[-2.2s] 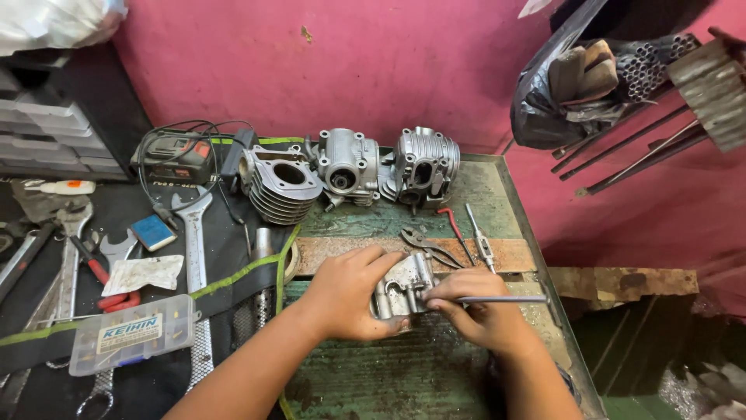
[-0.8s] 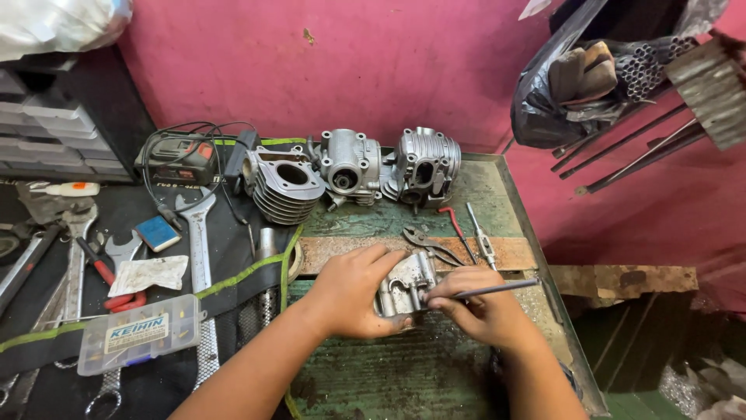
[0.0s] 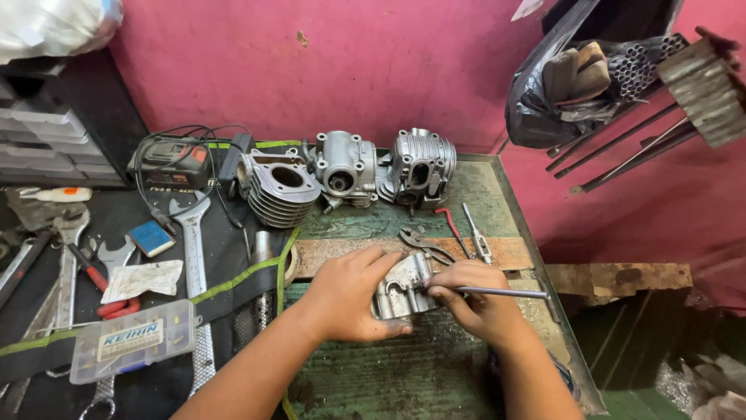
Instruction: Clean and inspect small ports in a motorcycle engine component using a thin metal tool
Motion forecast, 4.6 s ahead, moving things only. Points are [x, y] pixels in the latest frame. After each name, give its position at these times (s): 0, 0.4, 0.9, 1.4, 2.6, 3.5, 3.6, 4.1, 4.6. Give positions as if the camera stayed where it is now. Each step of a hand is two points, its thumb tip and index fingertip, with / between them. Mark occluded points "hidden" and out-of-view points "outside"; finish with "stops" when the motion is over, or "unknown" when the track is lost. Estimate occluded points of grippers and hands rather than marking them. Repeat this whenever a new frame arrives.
thin metal rod tool: [486, 291] [480, 289] [482, 295] [494, 288] [474, 257] [465, 231] [467, 230] [461, 242] [449, 258]
left hand: [410, 334]/[403, 254] [411, 332]/[400, 257] [412, 330]/[399, 257] [411, 331]/[399, 258] [401, 326]/[403, 257] [390, 327]/[394, 257] [389, 327]/[393, 261] [402, 339]/[407, 256] [398, 326]/[402, 258]
right hand: [432, 289]/[428, 291] [426, 290]/[423, 294] [431, 289]/[428, 293] [438, 279]/[431, 275] [425, 266]/[428, 272] [422, 244]/[426, 251] [422, 242]/[425, 250] [417, 260]/[422, 271] [416, 272]/[424, 283]

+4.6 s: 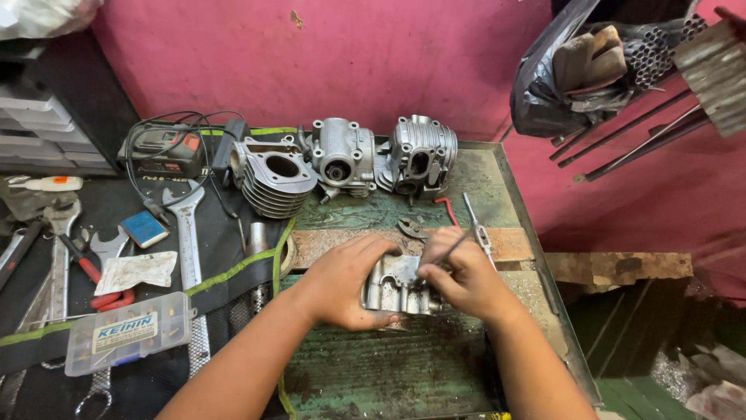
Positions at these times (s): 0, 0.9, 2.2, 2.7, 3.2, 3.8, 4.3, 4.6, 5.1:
thin metal rod tool: [448, 252] [475, 245] [494, 262] [491, 265] [495, 256] [492, 255] [489, 267] [488, 260] [483, 264]
right hand: [413, 266]/[422, 277] [430, 271]/[437, 283] [438, 282]/[437, 285] [436, 278]/[436, 283] [440, 270]/[437, 277] [437, 275]/[435, 281] [433, 278]/[438, 286] [433, 281]/[437, 290] [429, 292]/[433, 299]

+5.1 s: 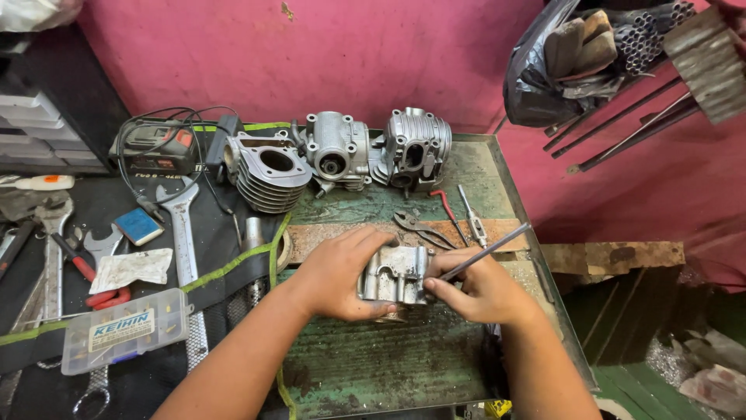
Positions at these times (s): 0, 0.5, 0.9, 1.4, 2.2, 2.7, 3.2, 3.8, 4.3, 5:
thin metal rod tool: [479, 254] [482, 252] [490, 253] [499, 261] [498, 270] [504, 284] [503, 287] [502, 283] [511, 282] [485, 268]
right hand: [426, 283]/[430, 291] [428, 271]/[433, 280] [435, 278]/[441, 289] [440, 288]/[443, 296] [437, 292]/[438, 293] [438, 298]/[452, 302] [439, 303]/[454, 306] [434, 296]/[451, 302] [446, 292]/[456, 297] [440, 254]/[443, 239]

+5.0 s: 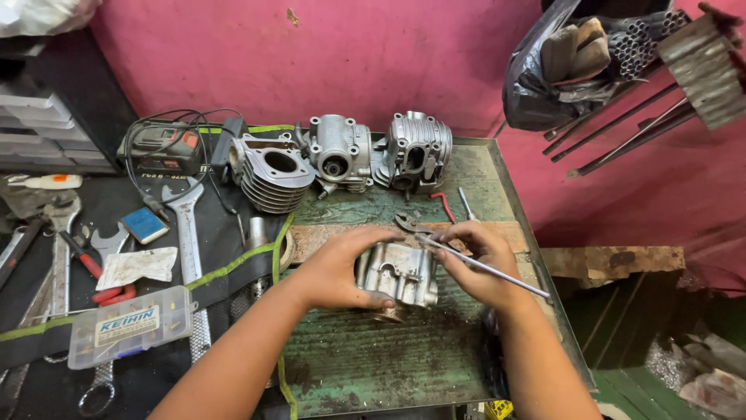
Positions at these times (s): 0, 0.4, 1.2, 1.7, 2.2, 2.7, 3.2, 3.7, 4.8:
silver aluminium cylinder head: [397, 275] [392, 268] [394, 257] [392, 264] [396, 264] [400, 269] [406, 267] stops
thin metal rod tool: [484, 267] [468, 254] [480, 281] [473, 270] [475, 275] [475, 275] [477, 278] [475, 292] [480, 277]
left hand: [395, 307]/[401, 235] [384, 292]/[376, 220] [397, 306]/[385, 220] [382, 303]/[396, 226] [382, 299]/[403, 224] [379, 299]/[410, 236] [413, 325]/[410, 239] [410, 322]/[410, 240] [416, 323]/[412, 237]
right hand: [440, 253]/[443, 238] [432, 239]/[419, 241] [435, 254]/[428, 268] [437, 260]/[432, 254] [428, 259]/[431, 264] [426, 265]/[426, 263] [426, 267]/[435, 273] [415, 282]/[426, 292] [427, 259]/[438, 270]

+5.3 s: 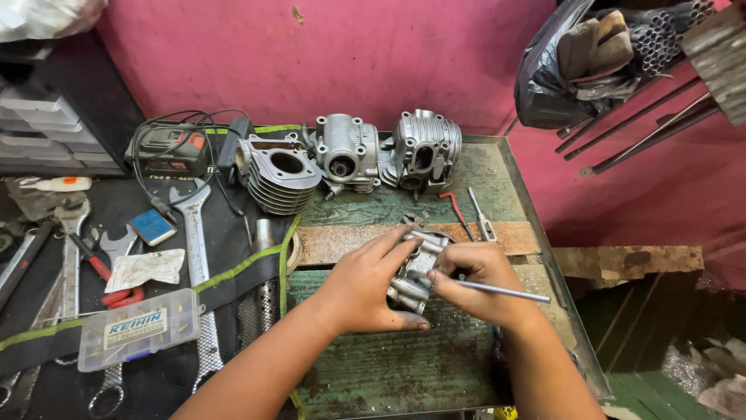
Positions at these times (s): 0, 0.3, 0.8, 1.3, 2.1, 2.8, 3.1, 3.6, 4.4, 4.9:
thin metal rod tool: [488, 288] [497, 285] [489, 288] [494, 285] [488, 282] [488, 275] [486, 276] [494, 273] [483, 277] [508, 267]
right hand: [431, 272]/[444, 285] [437, 274]/[453, 285] [427, 274]/[446, 285] [431, 274]/[450, 283] [425, 274]/[443, 284] [426, 272]/[443, 280] [423, 276]/[442, 282] [429, 275]/[449, 281] [421, 274]/[436, 280] [443, 273]/[450, 269]

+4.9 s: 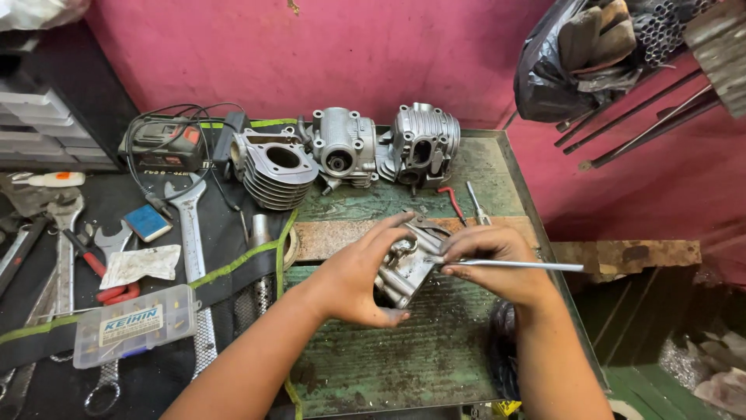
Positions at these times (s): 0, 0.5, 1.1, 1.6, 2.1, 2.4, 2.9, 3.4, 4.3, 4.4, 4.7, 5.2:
thin metal rod tool: [506, 264] [505, 247] [492, 268] [490, 263] [494, 244] [481, 256] [489, 262] [474, 265] [475, 260] [472, 272] [477, 270] [465, 274]
left hand: [408, 322]/[414, 232] [410, 320]/[402, 238] [406, 311]/[397, 243] [405, 310]/[398, 240] [406, 312]/[402, 238] [406, 313]/[404, 238] [405, 312]/[399, 243] [404, 307]/[398, 237] [405, 309]/[398, 240] [410, 312]/[398, 239] [411, 316]/[397, 235] [411, 314]/[399, 223]
right hand: [440, 270]/[447, 265] [459, 251]/[451, 246] [435, 278]/[432, 281] [435, 272]/[434, 275] [449, 251]/[444, 252] [430, 262]/[424, 260] [432, 274]/[427, 278] [426, 262]/[423, 261] [426, 258]/[422, 257] [414, 264]/[412, 260] [424, 256]/[420, 252] [413, 262]/[412, 260]

